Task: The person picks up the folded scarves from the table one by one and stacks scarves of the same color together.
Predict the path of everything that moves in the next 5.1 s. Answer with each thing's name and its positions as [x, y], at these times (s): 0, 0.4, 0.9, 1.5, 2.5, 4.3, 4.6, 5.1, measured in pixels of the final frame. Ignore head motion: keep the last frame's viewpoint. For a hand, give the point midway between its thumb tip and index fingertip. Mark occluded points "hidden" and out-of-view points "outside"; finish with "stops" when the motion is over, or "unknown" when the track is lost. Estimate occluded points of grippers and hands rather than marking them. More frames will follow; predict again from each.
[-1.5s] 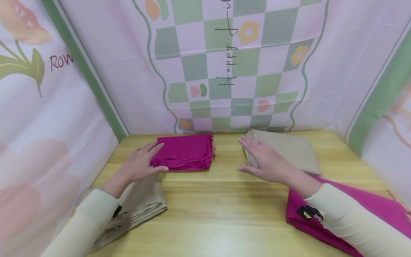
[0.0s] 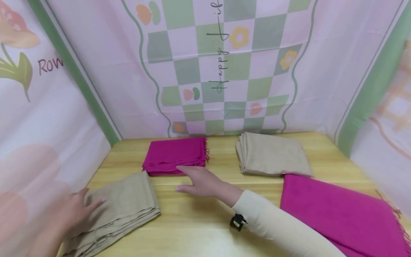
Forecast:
folded beige scarf: [114, 213] [114, 213] [114, 213] [114, 212] [113, 212] [111, 213] [113, 211] [117, 203]
left hand: [104, 192] [100, 207] [93, 208] [89, 208] [87, 208] [88, 206] [89, 201] [93, 194]
right hand: [184, 177] [171, 181] [165, 190] [158, 197] [150, 200] [151, 199] [152, 197] [155, 190]

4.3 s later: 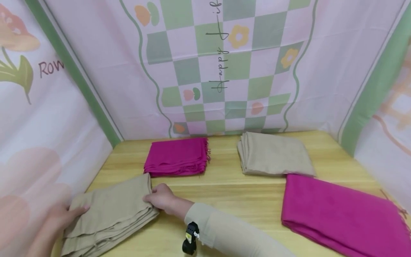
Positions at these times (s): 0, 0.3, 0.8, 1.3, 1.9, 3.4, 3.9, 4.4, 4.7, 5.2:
folded beige scarf: [111, 215] [112, 213] [117, 205] [126, 198] [138, 192] [168, 192] [171, 196] [174, 198] [176, 199] [179, 201]
left hand: [90, 207] [91, 202] [94, 195] [105, 188] [118, 178] [150, 176] [154, 180] [158, 182] stops
right hand: [152, 200] [153, 197] [156, 191] [162, 185] [175, 182] [207, 191] [212, 194] [213, 198] [214, 199] [217, 200]

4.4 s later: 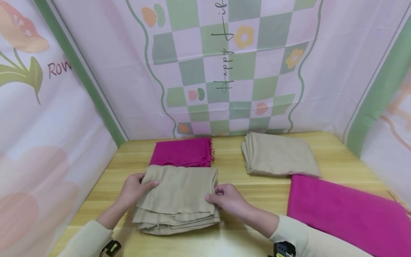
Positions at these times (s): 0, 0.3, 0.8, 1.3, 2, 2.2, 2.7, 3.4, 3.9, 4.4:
folded beige scarf: [179, 198] [181, 198] [183, 200] [184, 203] stops
left hand: [163, 181] [165, 181] [166, 181] [167, 187] [166, 190] [165, 190] [165, 192] [164, 191] [161, 186] [161, 182]
right hand: [218, 198] [219, 199] [222, 200] [224, 203] [224, 207] [224, 207] [224, 207] [226, 207] [228, 203] [238, 193]

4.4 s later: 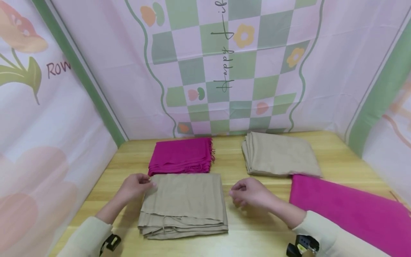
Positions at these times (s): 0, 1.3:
left hand: [161, 182] [206, 157]
right hand: [239, 193] [282, 161]

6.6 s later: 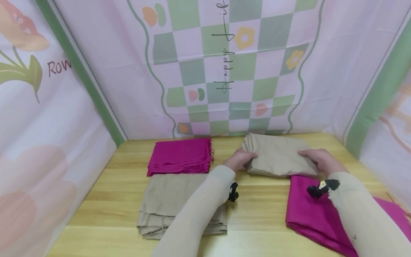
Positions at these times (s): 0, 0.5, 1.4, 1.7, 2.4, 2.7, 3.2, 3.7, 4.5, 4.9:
folded beige scarf: [280, 155] [280, 155] [281, 154] [281, 154] [280, 153] [279, 152] [274, 151] [266, 152] [251, 162] [242, 165]
left hand: [263, 155] [262, 155] [262, 151] [261, 150] [260, 147] [259, 146] [251, 145] [244, 149] [229, 159] [223, 160]
right hand: [312, 155] [314, 153] [314, 148] [311, 148] [309, 146] [306, 145] [301, 143] [295, 143] [279, 151] [270, 153]

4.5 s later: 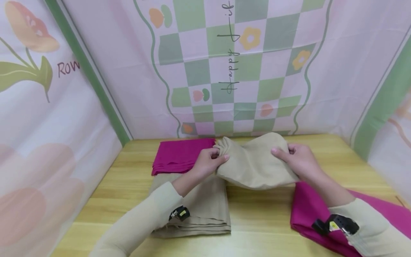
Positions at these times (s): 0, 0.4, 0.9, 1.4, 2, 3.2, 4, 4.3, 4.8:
folded beige scarf: [256, 163] [246, 166] [234, 168] [223, 170] [204, 175] [186, 187] [184, 191] stops
left hand: [233, 159] [227, 160] [216, 163] [206, 166] [185, 172] [167, 184] [165, 190] [164, 192] [163, 195]
right hand: [284, 152] [275, 154] [264, 156] [252, 158] [234, 165] [216, 179] [219, 184] [220, 186] [223, 189]

